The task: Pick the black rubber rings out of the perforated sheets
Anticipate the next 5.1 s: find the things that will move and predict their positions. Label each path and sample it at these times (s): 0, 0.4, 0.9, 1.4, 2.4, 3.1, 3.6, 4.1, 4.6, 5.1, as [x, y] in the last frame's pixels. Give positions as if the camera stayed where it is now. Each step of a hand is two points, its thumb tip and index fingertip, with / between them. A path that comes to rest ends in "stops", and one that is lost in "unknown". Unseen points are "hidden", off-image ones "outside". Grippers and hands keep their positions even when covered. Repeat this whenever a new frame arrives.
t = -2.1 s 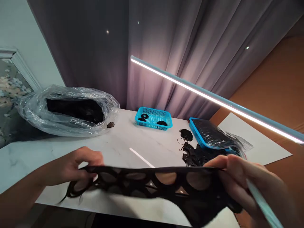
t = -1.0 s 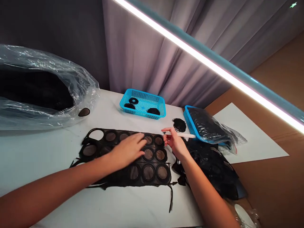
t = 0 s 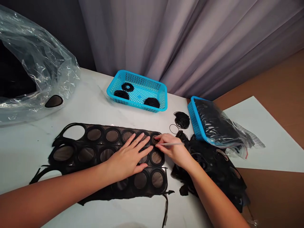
metal tweezers: [170, 144] [195, 141] [177, 162] [167, 177] [181, 188] [174, 183] [162, 186] [184, 169] [159, 156] [151, 172]
left hand: [147, 165]/[153, 147] [147, 170]/[154, 154] [144, 185]/[156, 168] [144, 186]/[155, 168] [143, 213]/[157, 194] [127, 218]/[144, 195] [123, 219]/[140, 198] [123, 222]/[139, 200] [131, 190]/[141, 170] [130, 189]/[142, 169]
right hand: [156, 144]/[158, 147] [178, 137]/[179, 142] [160, 162]/[161, 165] [160, 162]/[159, 165] [162, 186]/[168, 196] [157, 177]/[154, 178] [143, 189]/[147, 200] [163, 164]/[160, 165] [143, 162]/[145, 168] [142, 166]/[141, 171]

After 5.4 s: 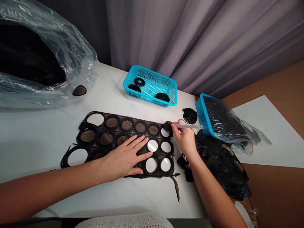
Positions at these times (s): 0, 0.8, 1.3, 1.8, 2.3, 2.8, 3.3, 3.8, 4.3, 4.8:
black perforated rubber sheet: [123, 143] [123, 141] [123, 146] [123, 146] [122, 147] [119, 149] [120, 149] [120, 151] [117, 154] [118, 153]
metal tweezers: [188, 126] [167, 130] [169, 120] [154, 124] [151, 132] [154, 143] [152, 143] [181, 135] [153, 167] [147, 188]
thin dark rubber disc: hidden hidden [137, 145] [137, 145] [137, 145] [137, 146] [136, 146] [157, 133] stops
left hand: [144, 169]/[152, 151] [145, 153]/[152, 137] [137, 152]/[142, 133] [133, 153]/[139, 136] [133, 153]/[139, 136] [127, 174]/[137, 155] [127, 173]/[137, 156] [125, 182]/[136, 163] [123, 198]/[135, 178] [122, 198]/[135, 177]
right hand: [170, 126]/[169, 129] [153, 132]/[154, 136] [158, 118]/[158, 122] [141, 129]/[143, 134] [147, 125]/[145, 128] [139, 145]/[140, 151] [138, 149]/[139, 154] [161, 133]/[159, 136] [137, 172]/[141, 179] [136, 176]/[134, 181]

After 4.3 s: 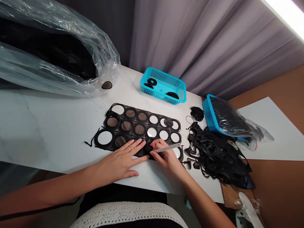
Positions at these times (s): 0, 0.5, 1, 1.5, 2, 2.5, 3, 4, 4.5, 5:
black perforated rubber sheet: [139, 133] [139, 133] [141, 131] [148, 130] [148, 130] [147, 134] [138, 131] [135, 129] [139, 131] [138, 130]
metal tweezers: [166, 148] [161, 165] [233, 151] [244, 164] [269, 182] [189, 126] [152, 110] stops
left hand: [139, 172]/[150, 157] [138, 173]/[150, 157] [145, 158]/[153, 147] [168, 121]/[167, 124] [201, 136]/[202, 136] [138, 132]/[142, 122] [110, 115]/[111, 114] [109, 106]/[111, 108] [130, 136]/[137, 123] [125, 139]/[133, 125]
right hand: [152, 151]/[156, 157] [151, 155]/[150, 159] [212, 141]/[210, 148] [221, 145]/[214, 147] [243, 155]/[240, 156] [171, 123]/[169, 126] [142, 115]/[144, 117] [142, 115]/[143, 118] [141, 117]/[143, 118] [150, 110]/[148, 112]

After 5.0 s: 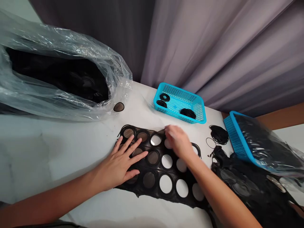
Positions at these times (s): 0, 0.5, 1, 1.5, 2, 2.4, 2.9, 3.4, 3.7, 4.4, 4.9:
black perforated rubber sheet: [156, 163] [153, 165] [151, 163] [152, 165] [151, 164] [152, 160] [151, 157] stops
metal tweezers: [172, 136] [155, 133] [154, 135] [156, 131] [155, 131] [158, 133] [159, 132] [157, 133] stops
left hand: [139, 169]/[148, 153] [137, 167]/[140, 147] [137, 168]/[140, 148] [138, 167]/[140, 148] [137, 162]/[141, 147] [137, 161]/[142, 148] [137, 161]/[142, 151] [136, 164]/[143, 153] stops
right hand: [167, 133]/[165, 136] [142, 140]/[142, 142] [142, 141]/[143, 145] [144, 138]/[143, 141] [143, 138]/[143, 141] [145, 136]/[145, 140] [145, 137]/[147, 141] [144, 140]/[145, 142] stops

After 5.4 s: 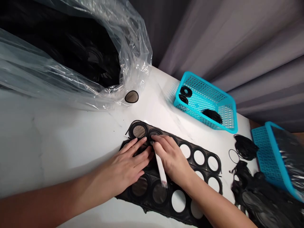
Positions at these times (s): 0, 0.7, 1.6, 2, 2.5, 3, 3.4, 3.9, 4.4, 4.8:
black perforated rubber sheet: [169, 172] [173, 178] [170, 173] [171, 174] [174, 176] [174, 178] [173, 178] [172, 182] stops
metal tweezers: [161, 167] hidden [196, 177] [181, 186] [210, 218] [197, 224] outside [185, 204] [171, 207] outside
left hand: [146, 171]/[152, 158] [143, 164]/[152, 149] [150, 194]/[165, 179] [151, 196]/[165, 180] [147, 226]/[165, 211] outside/[162, 215] outside/[162, 216] outside/[147, 207] outside/[141, 209] outside/[141, 210]

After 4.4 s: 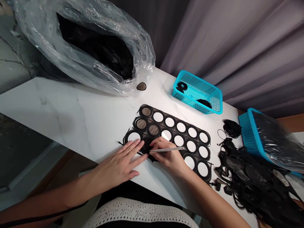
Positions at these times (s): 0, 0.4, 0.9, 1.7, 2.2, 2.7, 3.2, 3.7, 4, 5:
metal tweezers: [168, 149] [159, 173] [173, 127] [172, 133] [161, 107] [159, 108] [157, 115] [163, 118] [157, 126] [149, 144]
thin dark rubber disc: [146, 111] [146, 111] [146, 111] [146, 111] [144, 110] [144, 110] [146, 108] [164, 100] stops
left hand: [140, 170]/[149, 154] [140, 170]/[148, 155] [149, 150]/[153, 138] [146, 150]/[152, 139] [143, 130]/[144, 121] [142, 131]/[145, 122] [142, 129]/[144, 123] [135, 136]/[140, 129] [134, 141]/[139, 132] [133, 140]/[138, 133]
right hand: [152, 151]/[155, 157] [153, 152]/[150, 155] [159, 130]/[162, 134] [164, 124]/[162, 126] [148, 111]/[151, 114] [147, 113]/[150, 115] [151, 108]/[149, 111] [149, 117]/[150, 120] [143, 128]/[146, 131] [141, 130]/[139, 132]

